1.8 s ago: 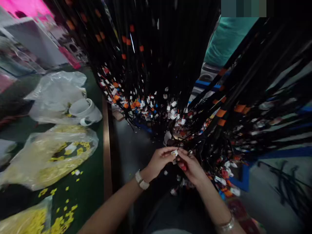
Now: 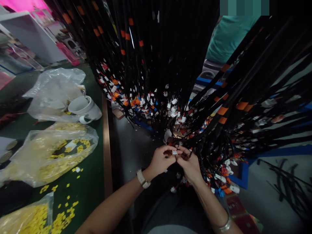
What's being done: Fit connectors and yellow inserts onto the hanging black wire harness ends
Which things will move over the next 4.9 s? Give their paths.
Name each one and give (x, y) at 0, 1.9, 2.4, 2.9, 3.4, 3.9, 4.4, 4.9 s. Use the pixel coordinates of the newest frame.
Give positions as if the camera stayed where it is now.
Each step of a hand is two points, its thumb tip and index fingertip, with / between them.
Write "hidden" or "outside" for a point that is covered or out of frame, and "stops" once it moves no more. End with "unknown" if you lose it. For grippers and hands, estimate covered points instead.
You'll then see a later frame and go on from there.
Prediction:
small yellow insert: hidden hidden hidden hidden (206, 166) (199, 160) (200, 162) (201, 162)
left hand: (175, 158)/(178, 151) (80, 173)/(79, 181) unknown
right hand: (174, 154)/(176, 146) (196, 171)/(189, 155) (206, 171)/(195, 159) (209, 173)/(201, 158) (209, 164)/(207, 160) (203, 164)/(206, 159) (202, 164)/(203, 159) (201, 165)/(201, 156)

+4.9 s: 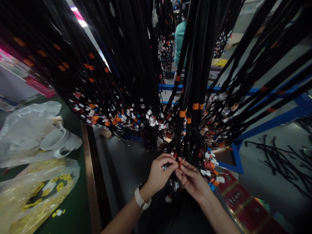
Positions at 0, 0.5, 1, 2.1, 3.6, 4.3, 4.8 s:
black wire harness bundle with orange tape and connectors: (185, 140) (185, 141) (184, 140) (184, 142) (181, 142) (178, 141) (177, 143)
left hand: (177, 165)/(179, 165) (180, 168)/(179, 162) (178, 170)/(181, 163) (179, 173)/(183, 167) (146, 143)/(146, 140) (168, 165)/(163, 142) (166, 167)/(166, 156)
right hand: (181, 166)/(181, 158) (182, 167)/(182, 157) (181, 168)/(181, 158) (182, 172)/(178, 163) (185, 164)/(182, 162) (175, 162)/(179, 147) (171, 164)/(173, 163)

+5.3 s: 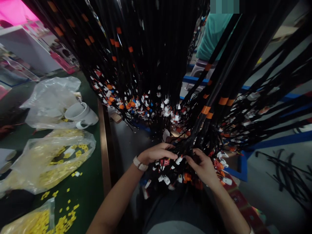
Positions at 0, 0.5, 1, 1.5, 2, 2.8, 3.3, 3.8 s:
black wire harness bundle with orange tape and connectors: (193, 138) (191, 136) (190, 136) (189, 137) (189, 137) (191, 138) (188, 136) (185, 136)
left hand: (178, 158)/(179, 156) (178, 150)/(177, 152) (178, 148)/(177, 148) (179, 148)/(178, 146) (180, 148)/(177, 148) (174, 146)/(169, 151) (175, 144)/(175, 142) (171, 139)/(170, 132)
right hand: (187, 156)/(186, 155) (178, 176)/(173, 175) (162, 174)/(165, 169) (166, 167)/(169, 174) (167, 166)/(167, 176) (187, 166)/(190, 167) (187, 158)/(189, 168) (171, 168)/(170, 173)

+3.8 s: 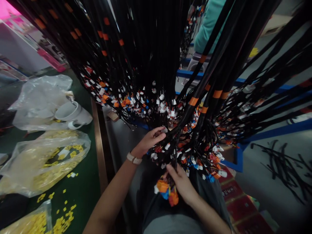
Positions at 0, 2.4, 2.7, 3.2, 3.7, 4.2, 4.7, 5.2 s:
black wire harness bundle with orange tape and connectors: (181, 131) (191, 105) (178, 110) (175, 123) (178, 126) (206, 141) (220, 149) (215, 142)
left hand: (166, 135)/(166, 129) (153, 126)/(151, 137) (149, 123)/(149, 133) (139, 120)/(141, 127) (141, 121)/(143, 128) (145, 124)/(147, 131) (154, 132)/(153, 136) (154, 132)/(153, 137)
right hand: (167, 164)/(167, 169) (182, 109)/(188, 105) (173, 114)/(176, 111) (167, 136)/(164, 125) (161, 157)/(157, 140) (194, 204)/(186, 208) (200, 204)/(194, 212) unknown

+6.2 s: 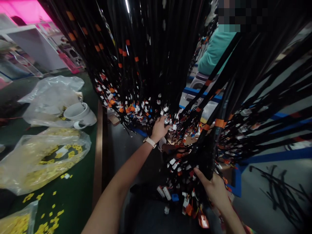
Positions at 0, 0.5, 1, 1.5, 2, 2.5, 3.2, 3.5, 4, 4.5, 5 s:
black wire harness bundle with orange tape and connectors: (209, 155) (207, 154) (208, 157) (204, 154) (204, 152) (203, 150) (200, 150) (198, 148) (196, 147) stops
left hand: (169, 126)/(167, 117) (175, 128)/(174, 134) (167, 140)/(166, 137) (186, 183)/(183, 181) (171, 162)/(169, 161) (171, 161)/(169, 162) (173, 161)/(172, 164) (174, 163)/(172, 167) (175, 162)/(173, 167) (178, 170)/(170, 167) (175, 169)/(166, 164)
right hand: (196, 169)/(196, 171) (195, 168)/(195, 171) (197, 176)/(193, 175) (192, 174)/(187, 169) (196, 178)/(194, 171) (215, 173)/(208, 169) (189, 192)/(188, 181) (174, 185)/(176, 174) (178, 193)/(176, 185) (166, 197)/(166, 178) (181, 170)/(193, 162)

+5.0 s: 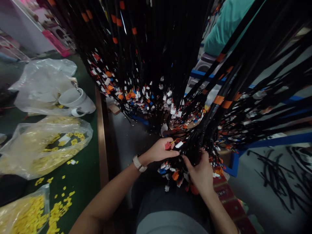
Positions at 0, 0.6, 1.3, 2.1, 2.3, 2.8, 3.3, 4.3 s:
left hand: (180, 154)/(171, 150) (178, 148)/(172, 152) (185, 159)/(178, 158) (175, 144)/(176, 152) (178, 148)/(175, 155) (181, 159)/(183, 157) (180, 158)/(178, 158) (176, 153)/(175, 153)
right hand: (186, 155)/(197, 147) (193, 167)/(193, 160) (186, 165)/(185, 156) (194, 164)/(193, 157) (193, 164)/(193, 156) (186, 165)/(183, 157) (186, 165)/(183, 160) (191, 173)/(191, 166)

